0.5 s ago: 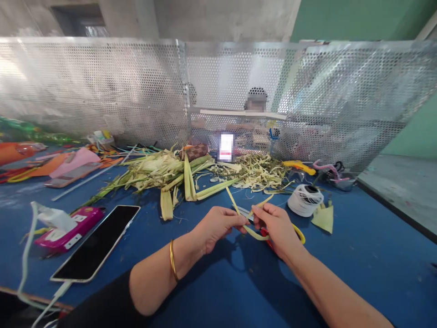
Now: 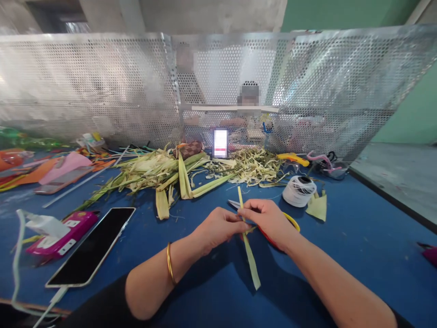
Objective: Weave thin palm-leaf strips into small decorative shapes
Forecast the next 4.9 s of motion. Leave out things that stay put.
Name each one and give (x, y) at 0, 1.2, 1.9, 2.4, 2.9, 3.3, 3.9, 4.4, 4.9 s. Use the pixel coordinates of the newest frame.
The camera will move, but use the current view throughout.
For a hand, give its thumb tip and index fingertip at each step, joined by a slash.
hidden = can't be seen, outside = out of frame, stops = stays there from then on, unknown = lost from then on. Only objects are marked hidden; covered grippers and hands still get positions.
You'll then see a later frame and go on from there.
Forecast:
thin woven palm-leaf strips: (245, 229) (232, 206) (229, 202) (231, 205) (239, 211) (241, 218) (243, 222) (236, 206) (234, 205)
left hand: (252, 226)/(247, 239) (240, 206)/(239, 201) (237, 198)/(237, 198) (239, 201)/(239, 207) (246, 206)/(247, 215) (248, 220)/(245, 228) (251, 228)/(248, 238) (244, 205)/(245, 207) (241, 203)/(239, 198)
right hand: (238, 210)/(244, 219) (231, 221)/(225, 229) (231, 225)/(232, 233) (243, 210)/(242, 220) (247, 195)/(244, 210) (244, 205)/(248, 215) (240, 209)/(240, 213) (252, 201)/(250, 206) (238, 217)/(245, 231)

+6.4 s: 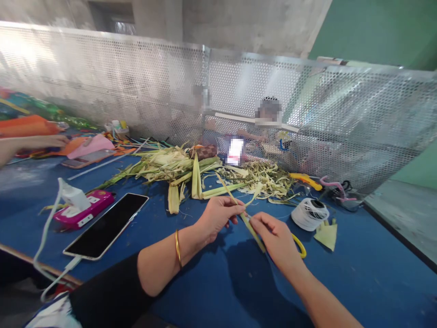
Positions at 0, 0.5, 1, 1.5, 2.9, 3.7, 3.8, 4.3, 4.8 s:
thin woven palm-leaf strips: (244, 213) (249, 227) (253, 243) (246, 218) (250, 219) (251, 219) (252, 220) (250, 216) (245, 211)
left hand: (246, 209)/(246, 210) (256, 224)/(253, 231) (256, 238)/(255, 251) (252, 215)/(253, 221) (255, 222)/(254, 216) (255, 226)/(257, 223) (256, 228)/(258, 224) (256, 221)/(253, 218) (249, 212)/(248, 210)
right hand: (250, 219)/(251, 228) (262, 208)/(263, 210) (257, 215)/(257, 223) (253, 222)/(250, 226) (250, 214)/(252, 223) (257, 215)/(256, 220) (257, 214)/(259, 223) (259, 212)/(258, 215) (254, 219)/(250, 224)

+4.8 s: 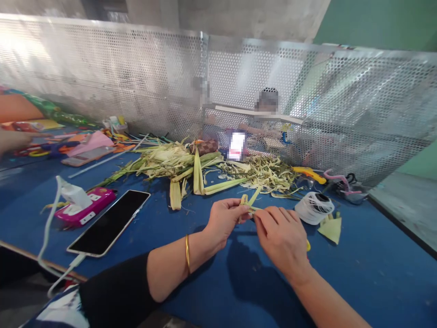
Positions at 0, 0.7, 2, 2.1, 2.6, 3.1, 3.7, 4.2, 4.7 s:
thin woven palm-leaf strips: (248, 206) (254, 211) (263, 237) (264, 235) (266, 244) (262, 234) (248, 210) stops
left hand: (252, 207)/(251, 205) (254, 213)/(256, 210) (267, 242)/(268, 246) (272, 243)/(270, 246) (277, 252)/(267, 256) (273, 239)/(264, 244) (258, 210)/(252, 217) (252, 205)/(249, 209) (253, 206)/(250, 204)
right hand: (257, 214)/(254, 219) (264, 205)/(260, 204) (262, 210)/(267, 220) (265, 206)/(269, 217) (258, 211)/(261, 220) (261, 208)/(260, 213) (253, 225)/(245, 223) (242, 235)/(237, 235) (242, 239)/(235, 237)

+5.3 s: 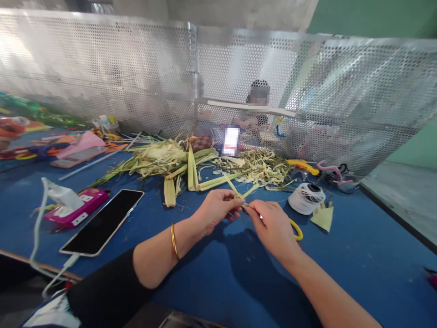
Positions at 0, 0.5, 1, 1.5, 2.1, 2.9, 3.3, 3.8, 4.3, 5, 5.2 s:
thin woven palm-leaf strips: (243, 200) (249, 211) (249, 214) (251, 228) (248, 208) (244, 203) (244, 202) (245, 200) (244, 203) stops
left hand: (248, 201)/(242, 206) (255, 206)/(248, 216) (253, 215)/(252, 222) (260, 225)/(251, 236) (254, 202)/(251, 216) (251, 202)/(242, 210) (250, 199)/(245, 209) (252, 207)/(250, 206) (249, 208)/(247, 203) (247, 204)/(245, 205) (246, 203)/(244, 205)
right hand: (248, 208)/(248, 218) (254, 199)/(254, 207) (256, 198)/(258, 209) (246, 208)/(252, 220) (267, 189)/(268, 189) (252, 207)/(253, 212) (257, 203)/(256, 210) (243, 220)/(236, 219) (240, 224)/(237, 230) (247, 211)/(247, 218) (246, 211)/(246, 221)

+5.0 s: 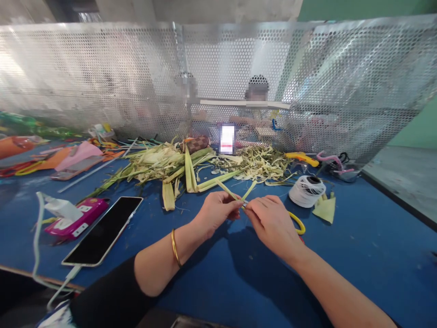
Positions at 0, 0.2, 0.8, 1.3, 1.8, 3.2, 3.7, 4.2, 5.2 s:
thin woven palm-leaf strips: (243, 201) (243, 202) (249, 210) (243, 201) (245, 208) (254, 232) (242, 205) (240, 201) (237, 198)
left hand: (246, 202)/(244, 203) (245, 201)/(243, 203) (252, 212)/(246, 223) (241, 197)/(245, 202) (247, 206)/(247, 211) (263, 234)/(258, 245) (246, 206)/(249, 210) (249, 205)/(250, 206) (239, 198)/(239, 199)
right hand: (246, 209)/(246, 216) (245, 209)/(246, 219) (249, 201)/(255, 213) (252, 202)/(251, 209) (255, 204)/(250, 209) (248, 205)/(250, 212) (251, 209)/(245, 210) (241, 216)/(233, 217) (250, 210)/(240, 207)

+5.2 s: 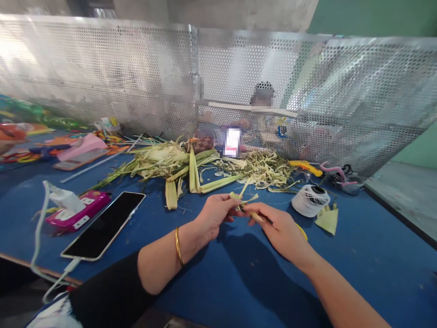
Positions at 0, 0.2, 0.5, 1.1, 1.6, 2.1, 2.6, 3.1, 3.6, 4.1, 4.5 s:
thin woven palm-leaf strips: (241, 202) (241, 203) (251, 213) (246, 202) (243, 202) (248, 204) (251, 211) (251, 214) (254, 227) (259, 241) (259, 236)
left hand: (243, 202)/(243, 204) (244, 206)/(244, 205) (252, 216)/(258, 216) (249, 204)/(249, 209) (249, 205)/(247, 205) (255, 206)/(251, 207) (256, 213)/(253, 210) (252, 217)/(252, 216) (253, 227)/(258, 231) (262, 244)/(264, 248) (268, 244)/(261, 248)
right hand: (254, 215)/(244, 211) (254, 217)/(242, 216) (259, 206)/(254, 210) (264, 204)/(258, 203) (247, 217)/(243, 220) (257, 208)/(252, 208) (256, 209)/(256, 217) (256, 216)/(258, 222) (253, 217)/(250, 219) (256, 217)/(256, 213) (256, 208)/(262, 209)

